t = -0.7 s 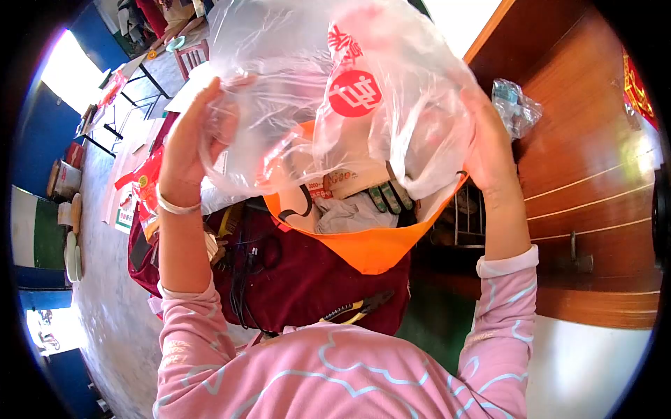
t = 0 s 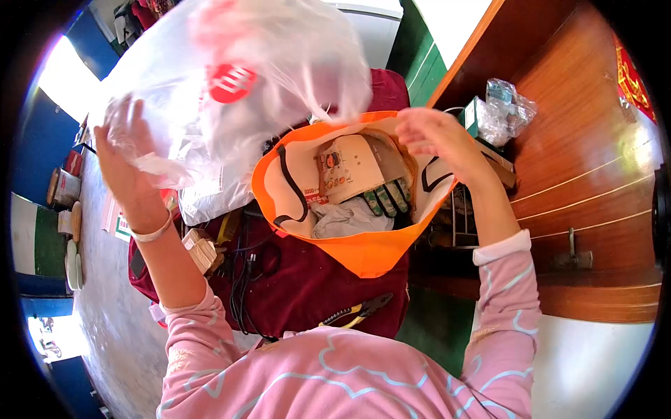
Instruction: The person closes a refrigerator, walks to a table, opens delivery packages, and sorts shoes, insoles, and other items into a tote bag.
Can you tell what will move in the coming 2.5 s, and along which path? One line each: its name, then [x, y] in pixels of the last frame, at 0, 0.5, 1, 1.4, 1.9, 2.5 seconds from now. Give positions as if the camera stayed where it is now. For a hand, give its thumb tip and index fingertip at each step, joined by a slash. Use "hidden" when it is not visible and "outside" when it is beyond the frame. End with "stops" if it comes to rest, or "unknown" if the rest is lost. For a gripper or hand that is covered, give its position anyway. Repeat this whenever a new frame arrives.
translucent plastic bag with red logo: [236, 84] [170, 136] [163, 158] [188, 168] stops
orange tote bag: [356, 194] [356, 194] [342, 204] [351, 203] [358, 209] [353, 213]
printed brown paper sheet: [349, 168] [338, 167] [290, 236] [296, 223] [287, 201] [264, 237]
green patterned gloves: [385, 196] [385, 196] [385, 196] [385, 196] [344, 225] [296, 253]
bunch of insoles: hidden hidden [299, 213] [312, 196] [347, 196] [306, 230]
left hand: [98, 121]/[118, 96] [162, 183]/[169, 167] [179, 179]/[185, 166] [248, 184]/[252, 169] [248, 187]/[255, 175] [243, 184]/[249, 173]
right hand: [409, 117]/[398, 122] [355, 177]/[365, 145] [324, 264]/[326, 252] [330, 249]/[330, 247] [343, 206]/[354, 183] [330, 267]/[331, 228]

